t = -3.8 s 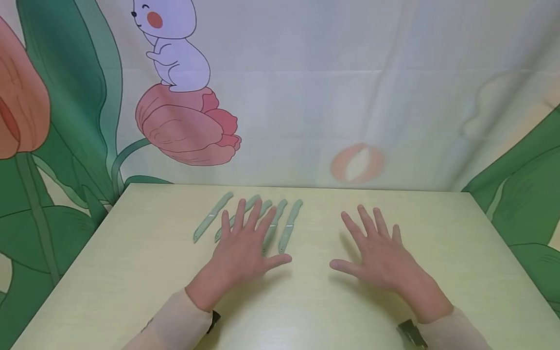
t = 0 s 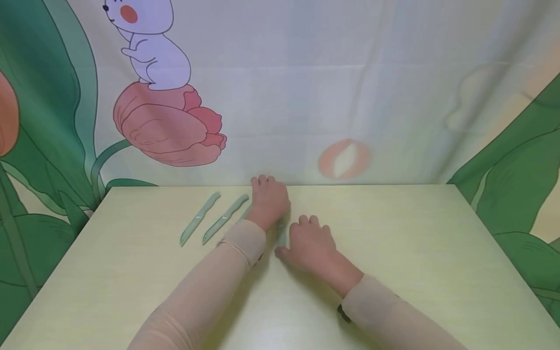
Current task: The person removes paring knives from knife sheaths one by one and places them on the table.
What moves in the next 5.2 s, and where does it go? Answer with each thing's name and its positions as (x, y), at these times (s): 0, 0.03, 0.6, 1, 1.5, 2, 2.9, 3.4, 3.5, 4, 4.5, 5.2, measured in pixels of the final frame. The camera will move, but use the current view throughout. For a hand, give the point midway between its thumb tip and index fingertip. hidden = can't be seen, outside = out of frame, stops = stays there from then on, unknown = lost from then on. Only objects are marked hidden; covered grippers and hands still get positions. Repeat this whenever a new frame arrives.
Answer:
green-handled paring knife with white blade: (283, 225) (282, 225) (286, 224) (289, 220) (290, 216) (291, 214) (296, 221) (296, 227) (297, 227) (298, 228) (297, 232) (296, 234)
green knife sheath: (282, 239) (282, 239) (288, 239) (292, 235) (297, 231) (305, 228) (315, 226) (316, 228) (317, 228) (319, 229) (318, 232) (317, 234)
left hand: (276, 197) (275, 197) (278, 199) (277, 196) (272, 194) (267, 193) (265, 211) (266, 219) (266, 220) (267, 222) (266, 223) (267, 217)
right hand: (280, 238) (280, 238) (285, 239) (290, 235) (297, 233) (304, 230) (314, 224) (313, 225) (313, 224) (314, 225) (313, 229) (312, 231)

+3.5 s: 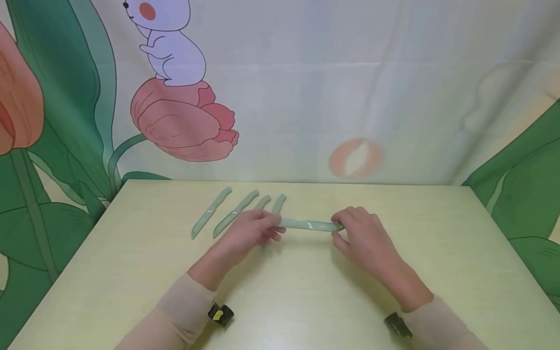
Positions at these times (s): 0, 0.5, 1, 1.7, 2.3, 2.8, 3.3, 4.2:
left hand: (276, 217) (276, 218) (276, 220) (277, 214) (287, 223) (286, 228) (283, 229) (282, 231)

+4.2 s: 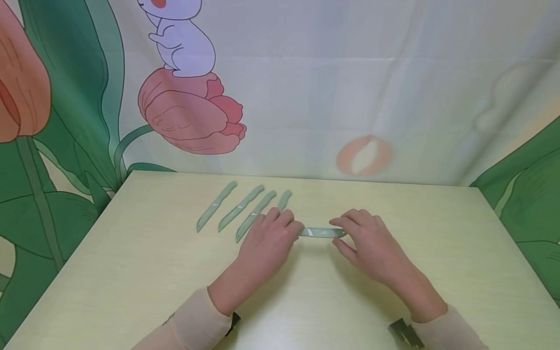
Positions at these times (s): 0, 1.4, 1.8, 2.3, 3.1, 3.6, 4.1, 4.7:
green-handled paring knife with white blade: (309, 232) (311, 247) stops
green knife sheath: (329, 233) (329, 248) stops
left hand: (288, 228) (292, 240) stops
right hand: (321, 227) (312, 242) stops

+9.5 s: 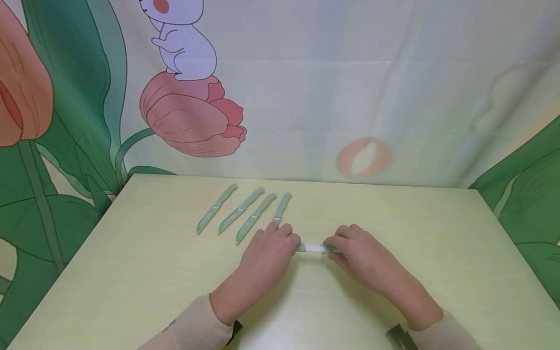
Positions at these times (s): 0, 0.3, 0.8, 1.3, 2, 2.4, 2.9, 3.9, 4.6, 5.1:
green-handled paring knife with white blade: (304, 248) (303, 248) (302, 248) (300, 248) (299, 246) (297, 245) (295, 243) (300, 240) (325, 239) (349, 242)
green knife sheath: (335, 250) (335, 250) (336, 250) (337, 249) (339, 248) (340, 247) (341, 245) (355, 240) (383, 239) (398, 238)
left hand: (284, 241) (283, 240) (282, 240) (279, 240) (277, 239) (276, 238) (274, 237) (280, 235) (302, 235) (327, 240)
right hand: (317, 244) (317, 244) (318, 244) (319, 243) (321, 243) (322, 242) (324, 241) (338, 235) (361, 233) (376, 233)

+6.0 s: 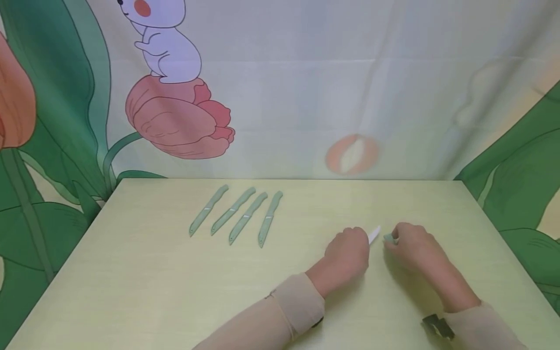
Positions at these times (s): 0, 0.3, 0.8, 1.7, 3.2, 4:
green-handled paring knife with white blade: (369, 243) (373, 242) (374, 243) (363, 254) stops
green knife sheath: (392, 241) (390, 243) (388, 246) (382, 245) (381, 259) (381, 259)
left hand: (343, 243) (346, 243) (347, 242) (349, 241) (324, 228) (288, 213)
right hand: (374, 234) (373, 239) (370, 242) (363, 237) (350, 224) (319, 221)

